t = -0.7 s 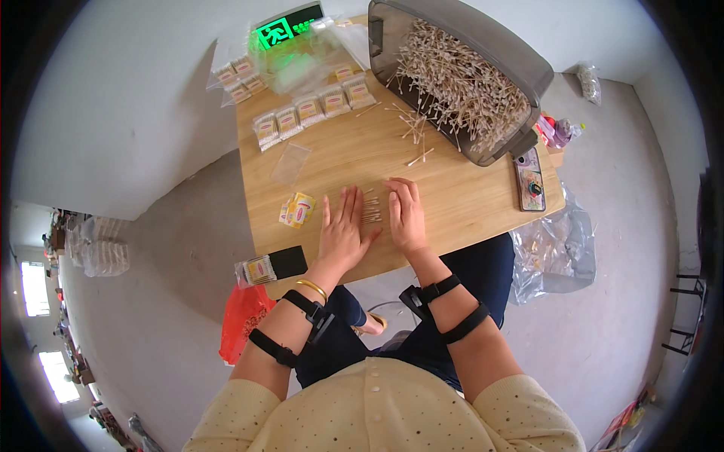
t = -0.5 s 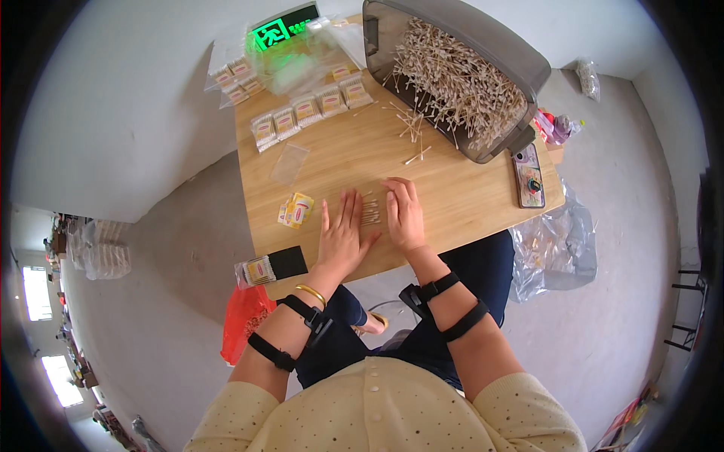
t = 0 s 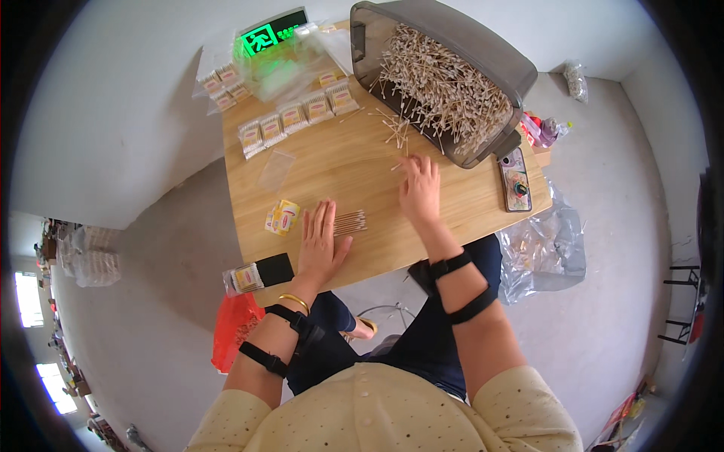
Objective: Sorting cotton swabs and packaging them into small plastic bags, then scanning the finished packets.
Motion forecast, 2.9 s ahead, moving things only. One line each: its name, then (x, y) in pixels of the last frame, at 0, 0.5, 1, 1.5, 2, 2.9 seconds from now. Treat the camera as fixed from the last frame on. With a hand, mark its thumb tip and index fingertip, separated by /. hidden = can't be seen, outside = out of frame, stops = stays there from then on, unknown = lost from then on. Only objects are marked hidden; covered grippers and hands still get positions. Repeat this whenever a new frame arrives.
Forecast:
small bunch of cotton swabs: (402, 165) (352, 207) hidden hidden hidden hidden
small bunch of cotton swabs: (397, 129) (397, 129) (401, 126) (409, 156) (346, 199) hidden
left hand: (351, 238)/(333, 202) (352, 238)/(337, 203) (357, 237)/(347, 205) (353, 239)/(348, 208) (355, 239)/(340, 204) (365, 232)/(351, 199)
right hand: (404, 177)/(400, 164) (354, 203)/(356, 196) (404, 142)/(408, 133) (416, 168)/(417, 162) (367, 200)/(359, 189) (389, 200)/(381, 193)

